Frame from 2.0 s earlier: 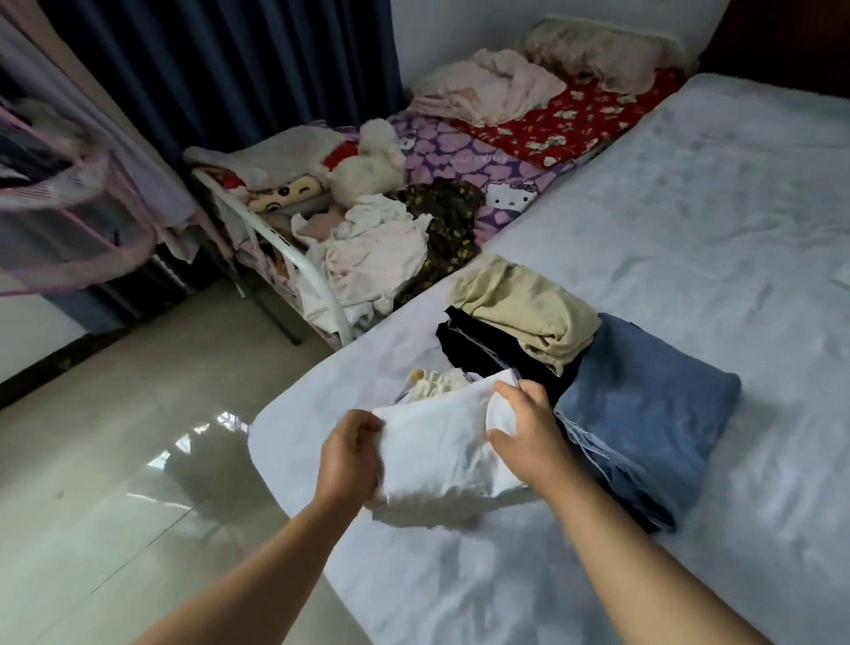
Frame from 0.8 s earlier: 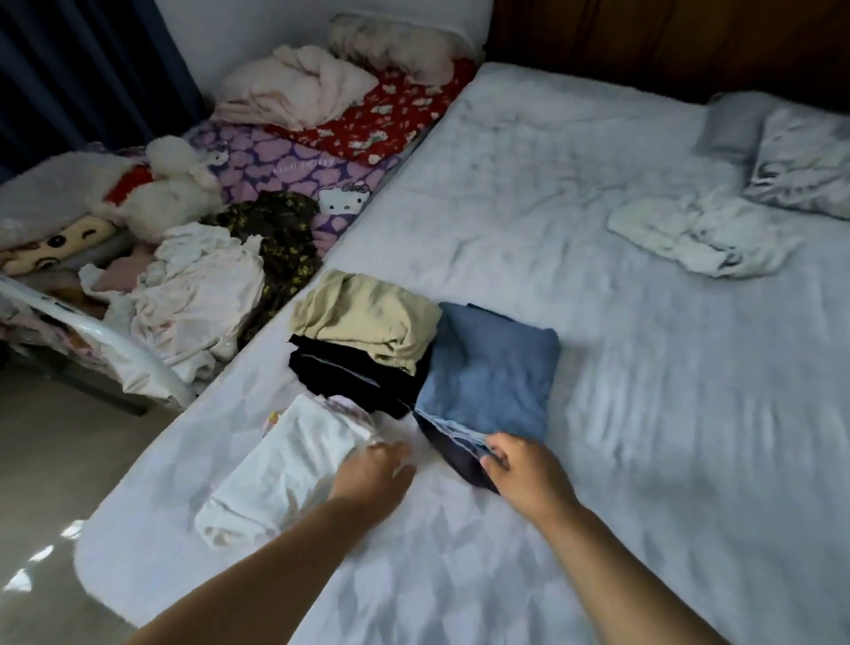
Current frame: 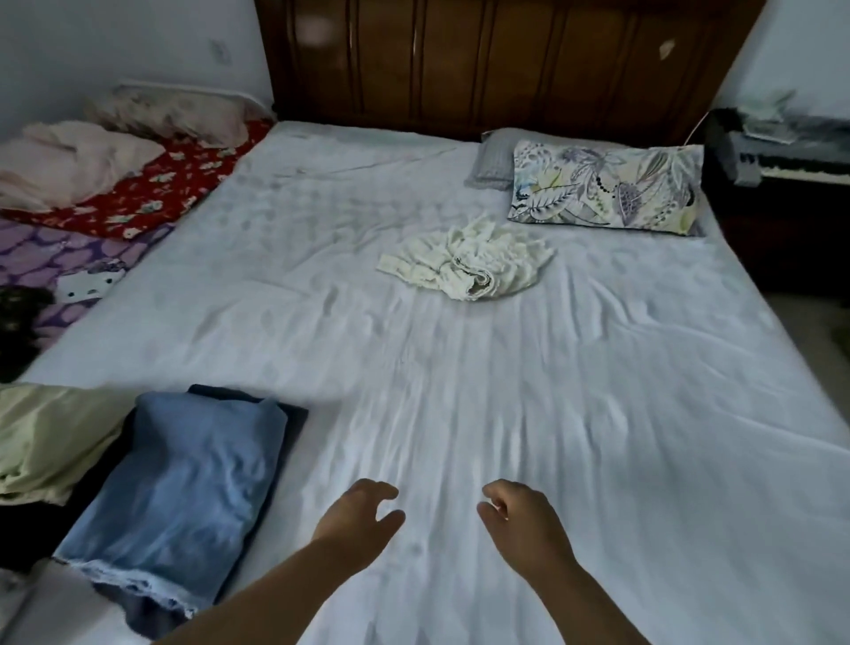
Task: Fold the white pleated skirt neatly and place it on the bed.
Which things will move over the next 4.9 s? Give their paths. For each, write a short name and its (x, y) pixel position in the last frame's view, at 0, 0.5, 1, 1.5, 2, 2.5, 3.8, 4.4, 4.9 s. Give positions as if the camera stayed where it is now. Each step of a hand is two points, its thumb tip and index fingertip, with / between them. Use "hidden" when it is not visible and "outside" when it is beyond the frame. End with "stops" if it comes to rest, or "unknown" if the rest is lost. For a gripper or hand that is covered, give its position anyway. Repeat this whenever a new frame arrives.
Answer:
white pleated skirt: (471, 261) (471, 261) (471, 261) (463, 267) (451, 341) (428, 440) outside outside outside
left hand: (403, 506)/(402, 486) (413, 414)/(405, 368) (417, 395)/(408, 350) (415, 397)/(407, 353) (419, 392)/(417, 379) (393, 472)/(402, 464) (155, 568)/(97, 585) outside/(289, 538) outside/(335, 508)
right hand: (479, 498)/(478, 488) (459, 380)/(461, 375) (460, 316)/(456, 305) (461, 310)/(460, 310) (424, 418)/(413, 408) (447, 515)/(426, 472) outside outside outside

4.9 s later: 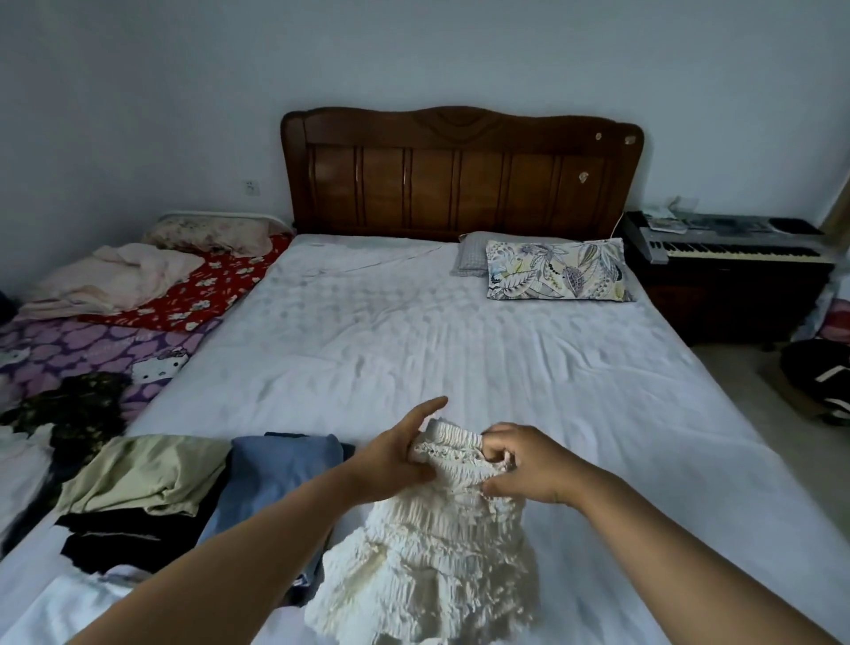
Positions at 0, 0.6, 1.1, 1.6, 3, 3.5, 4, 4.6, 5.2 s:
white pleated skirt: (432, 545) (469, 408) (470, 582) (465, 619) (458, 630) (342, 633) outside (59, 474) (132, 461)
left hand: (431, 469)/(446, 406) (439, 416)/(451, 389) outside (443, 614)/(435, 590) (427, 620)/(414, 574) (318, 638)/(285, 598) outside (22, 471)/(9, 445) (124, 460)/(128, 447)
right hand: (479, 488)/(498, 465) (511, 423)/(498, 398) outside (484, 612)/(488, 591) (485, 624)/(497, 574) (376, 603)/(368, 556) (83, 594)/(77, 547) (107, 452)/(119, 423) (150, 458)/(162, 438)

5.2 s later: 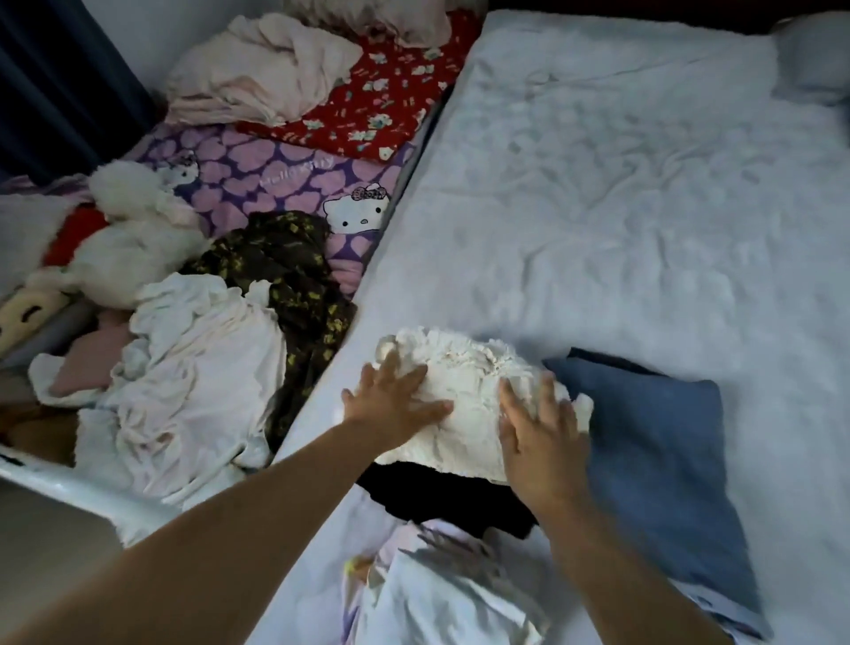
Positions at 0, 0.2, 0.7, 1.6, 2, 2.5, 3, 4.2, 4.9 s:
white T-shirt: (432, 612) (432, 612) (432, 612) outside outside outside outside hidden outside
stack of folded pastel clothes: (418, 545) (418, 545) (418, 545) (405, 548) (311, 575) (283, 582) (309, 591) stops
folded blue jeans and dark trousers stack: (657, 472) (657, 472) (657, 472) (657, 472) (657, 472) (657, 472) (657, 472) (622, 465) (639, 567)
left hand: (451, 397)/(425, 361) (438, 429)/(412, 383) (439, 428)/(416, 383) outside/(396, 587) outside/(301, 638) outside/(181, 606) outside/(257, 639) (632, 551)/(595, 493) outside/(616, 597)
right hand: (503, 408)/(503, 369) (472, 431)/(488, 401) (469, 430)/(490, 401) outside/(493, 609) outside/(394, 628) outside outside (669, 557)/(709, 504) outside/(758, 624)

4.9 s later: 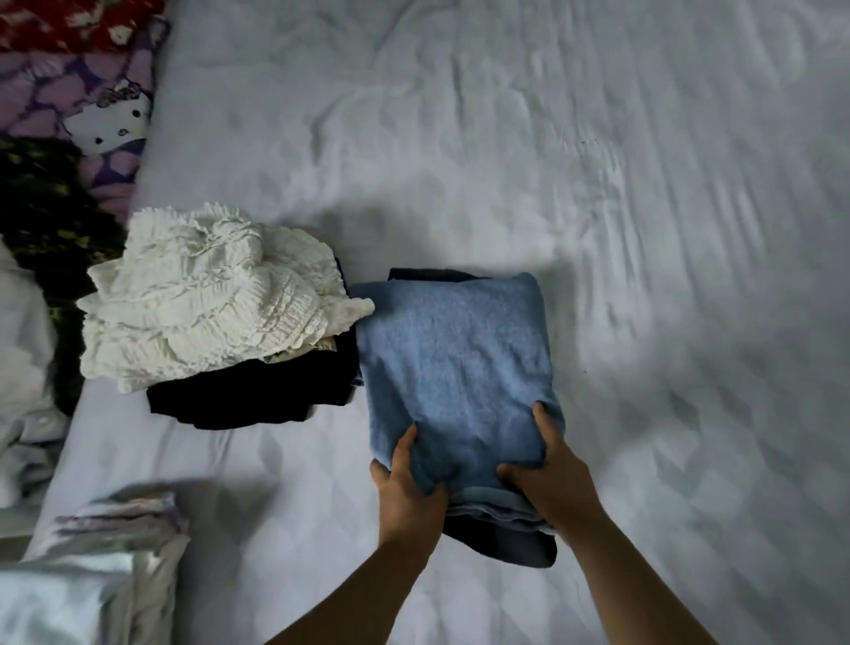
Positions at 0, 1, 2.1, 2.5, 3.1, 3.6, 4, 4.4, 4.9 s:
white pleated skirt: (212, 295) (212, 295) (212, 295) (212, 295) (216, 294) (262, 311) (245, 311) (226, 339) (116, 392)
folded blue jeans and dark trousers stack: (461, 392) (468, 429) outside outside (390, 547) stops
folded khaki garment: (294, 349) (294, 349) (294, 349) (294, 349) (201, 298) (126, 257) (105, 256) hidden hidden
folded black garment: (252, 386) (252, 386) (252, 386) (252, 386) (252, 386) (248, 390) (223, 393) (200, 431) (50, 587)
left hand: (438, 478)/(416, 422) (448, 450)/(403, 363) outside/(224, 607) outside/(255, 557) (136, 281)/(154, 251) (193, 289)/(162, 270) (169, 292)/(143, 265) (120, 329)/(127, 298) outside
right hand: (499, 469)/(537, 399) (501, 446)/(541, 372) outside/(303, 590) (280, 629)/(307, 585) (187, 265)/(271, 233) (240, 292)/(335, 260) (229, 293)/(299, 243) (195, 318)/(278, 264) (39, 426)/(161, 344)

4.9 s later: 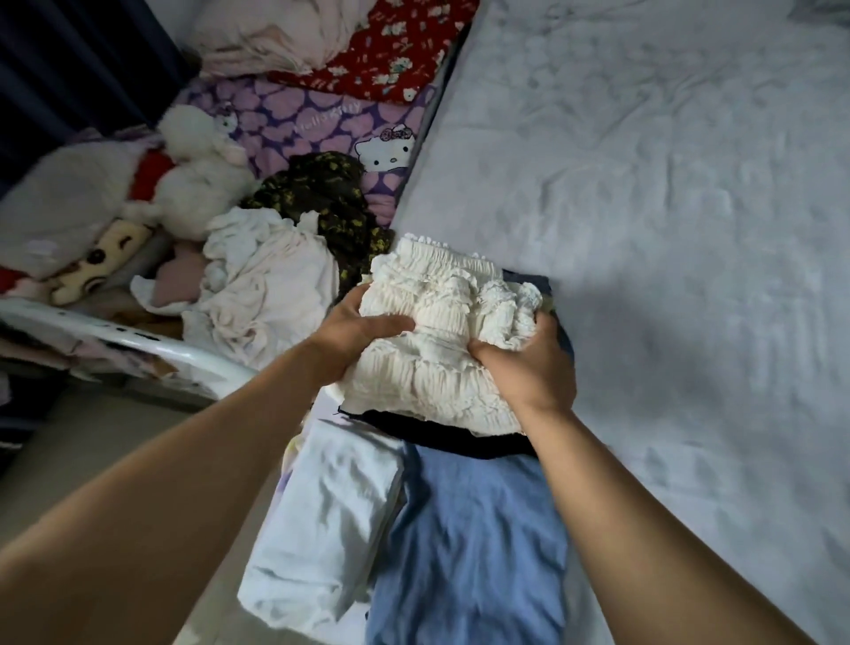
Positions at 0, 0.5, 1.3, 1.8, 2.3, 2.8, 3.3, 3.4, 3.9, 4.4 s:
white pleated skirt: (441, 335) (446, 491) (459, 579) (455, 620) stops
folded black garment: (438, 434) (455, 643) (472, 449) (474, 437) (475, 448) (485, 489) (497, 499) (500, 500) (501, 547) (490, 516)
left hand: (414, 327)/(398, 294) (414, 498)/(386, 450) (442, 570)/(382, 465) (433, 424)/(414, 408) (427, 475)/(435, 403) (429, 503)/(425, 467) (426, 520)/(437, 476) (429, 520)/(427, 487) (420, 553)/(417, 520) (424, 545)/(445, 473)
right hand: (476, 337)/(531, 311) (478, 515)/(548, 471) (498, 556)/(567, 502) (519, 471)/(543, 456) (515, 508)/(530, 427) (529, 526)/(537, 475) (545, 578)/(552, 454) (544, 594)/(552, 456) (556, 623)/(540, 525) (537, 623)/(536, 518)

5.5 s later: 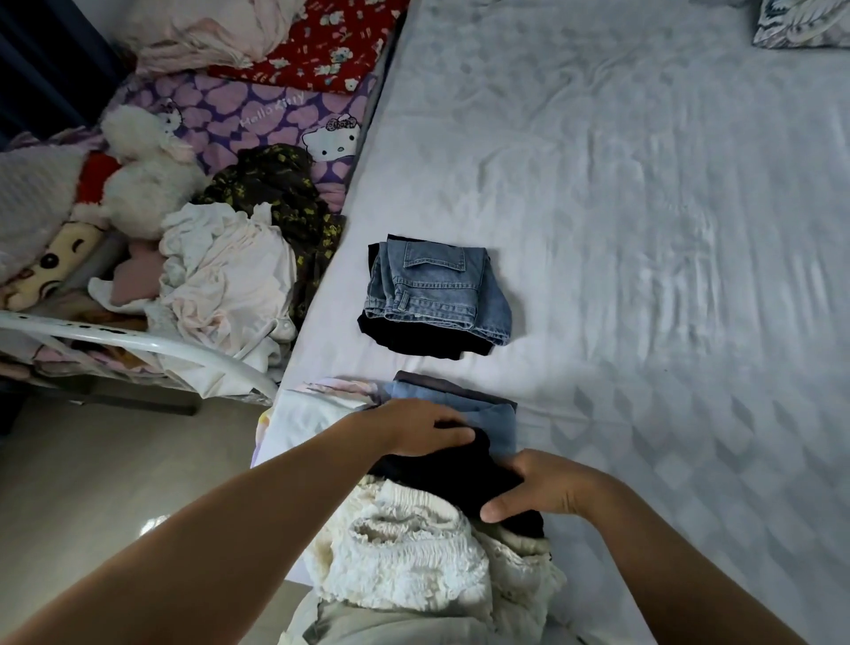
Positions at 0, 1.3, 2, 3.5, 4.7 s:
white pleated skirt: (418, 556) (418, 556) (429, 505) hidden (394, 529)
folded black garment: (452, 476) (439, 464) (435, 416) stops
folded denim shorts and black clothes stack: (433, 290) (433, 290) (433, 290) (431, 288) (341, 317)
left hand: (471, 431)/(468, 420) (424, 423)/(408, 424) (410, 520)/(417, 426) (417, 291)/(380, 258) (292, 329)/(277, 274)
right hand: (476, 512)/(469, 480) (457, 435)/(448, 417) (442, 494)/(441, 423) (440, 298)/(476, 276) (359, 351)/(402, 291)

